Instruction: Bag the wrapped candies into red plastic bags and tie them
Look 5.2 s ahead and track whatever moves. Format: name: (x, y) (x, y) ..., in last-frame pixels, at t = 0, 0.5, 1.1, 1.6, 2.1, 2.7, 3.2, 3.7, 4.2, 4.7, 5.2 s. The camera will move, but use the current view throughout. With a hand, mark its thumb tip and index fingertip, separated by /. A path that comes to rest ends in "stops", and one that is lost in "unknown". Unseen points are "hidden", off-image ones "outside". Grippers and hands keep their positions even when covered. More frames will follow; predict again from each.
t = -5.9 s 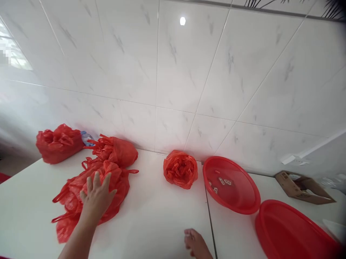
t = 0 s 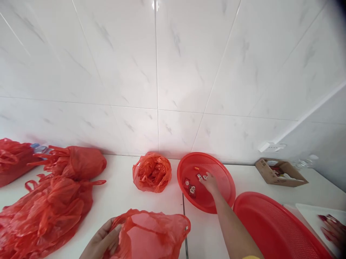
red plastic bag: (150, 244) (156, 223) (161, 217) (156, 219) (159, 212) (156, 211) (148, 226) (139, 247) outside outside outside
handful of wrapped candies: (191, 186) (191, 185) (190, 180) (171, 199) (153, 205) (149, 206) (138, 226) (111, 258) outside hidden hidden
white and orange wrapped candies: (201, 174) (201, 174) (201, 174) (201, 174) (201, 174) (191, 181) (155, 224) (135, 247) hidden hidden hidden

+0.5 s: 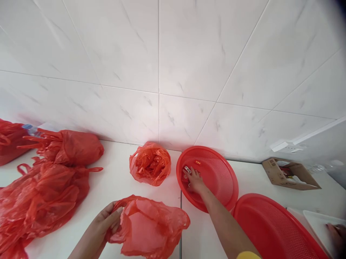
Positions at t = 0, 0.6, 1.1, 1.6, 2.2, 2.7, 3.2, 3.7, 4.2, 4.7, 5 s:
red plastic bag: (149, 227) (154, 222) (148, 225) (152, 216) (149, 214) (138, 232) (127, 254) outside outside outside outside
handful of wrapped candies: (190, 181) (190, 178) (166, 211) (143, 216) (138, 216) (122, 243) outside outside hidden hidden hidden
white and orange wrapped candies: (190, 168) (190, 168) (190, 168) (190, 168) (182, 177) hidden hidden hidden hidden hidden hidden
left hand: (123, 207)/(128, 208) (129, 202)/(126, 211) (133, 208)/(135, 209) (132, 207)/(138, 197) (126, 206)/(132, 196) (116, 221)/(124, 208) (74, 248)/(92, 222) outside/(70, 239) outside outside outside
right hand: (190, 192)/(184, 171) (190, 177)/(189, 179) (161, 219)/(156, 211) (193, 166)/(195, 160) (189, 177)/(189, 176) (151, 230)/(146, 211) outside outside/(177, 257) outside outside outside

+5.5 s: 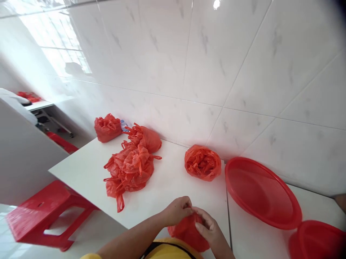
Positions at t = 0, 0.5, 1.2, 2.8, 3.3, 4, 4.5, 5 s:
red plastic bag: (188, 232) (189, 233) (189, 228) (127, 159) (131, 156) stops
left hand: (190, 212)/(191, 212) (192, 223)/(192, 218) (181, 223)/(183, 208) (135, 166)/(126, 159) (144, 162)/(140, 155) (144, 163)/(140, 156) (185, 171)/(189, 161) (192, 158)/(193, 160)
right hand: (197, 220)/(191, 209) (200, 216)/(195, 209) (214, 223)/(215, 220) unknown

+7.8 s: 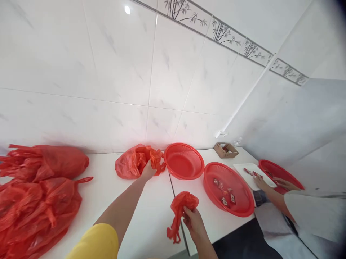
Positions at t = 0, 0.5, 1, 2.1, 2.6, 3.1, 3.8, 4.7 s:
red plastic bag: (182, 207) (177, 200) (169, 200) (165, 205) (162, 212) (163, 217) (161, 200) (158, 199)
crumpled red plastic bag: (157, 161) (158, 171) stops
large red plastic basket: (228, 189) (228, 189) (228, 189) (228, 189) (228, 189) (228, 189) (228, 189) (211, 215)
left hand: (159, 167)/(154, 157) (174, 211)/(173, 190) (160, 199)/(155, 207) (151, 213)/(153, 204) (154, 205)/(151, 208) (144, 195)/(141, 200) (150, 197)/(149, 199) (148, 199)/(146, 199)
right hand: (184, 206)/(186, 206) (178, 195)/(177, 194) (185, 185)/(184, 191) (176, 191)/(180, 201) (168, 200)/(167, 208) (170, 213)/(170, 210) (207, 188)/(208, 183) (188, 214)/(186, 207)

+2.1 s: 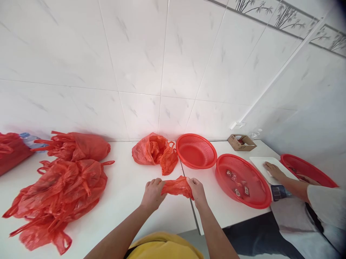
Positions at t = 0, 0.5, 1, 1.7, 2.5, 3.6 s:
red plastic bag: (177, 188) (175, 194) (175, 199) (173, 184) (170, 183) (169, 182)
large red plastic basket: (243, 181) (243, 181) (243, 181) (243, 181) (220, 203) (223, 190)
left hand: (164, 194)/(166, 186) (167, 187)/(164, 189) (157, 178)/(155, 182) (163, 180)/(162, 182) (161, 182)/(159, 182) (157, 181)/(156, 183)
right hand: (188, 177)/(191, 186) (180, 184)/(179, 190) (182, 195)/(181, 193) (218, 177)/(219, 173) (198, 199)/(197, 192) unknown

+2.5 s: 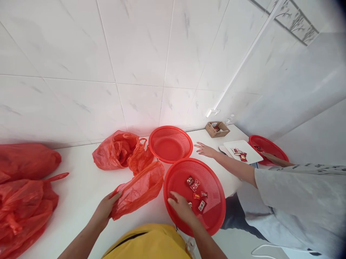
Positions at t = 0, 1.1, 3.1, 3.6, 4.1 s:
red plastic bag: (139, 189) (137, 188) (132, 189) (129, 194) (130, 193)
handful of wrapped candies: (199, 203) hidden (126, 193) (123, 195) (118, 198)
red patterned wrapped candies: (193, 183) (193, 183) (184, 181) (136, 177) (133, 194)
left hand: (126, 192)/(126, 190) (120, 192)/(122, 193) (113, 196)/(114, 195) (112, 196)/(113, 194) (111, 196)/(110, 193)

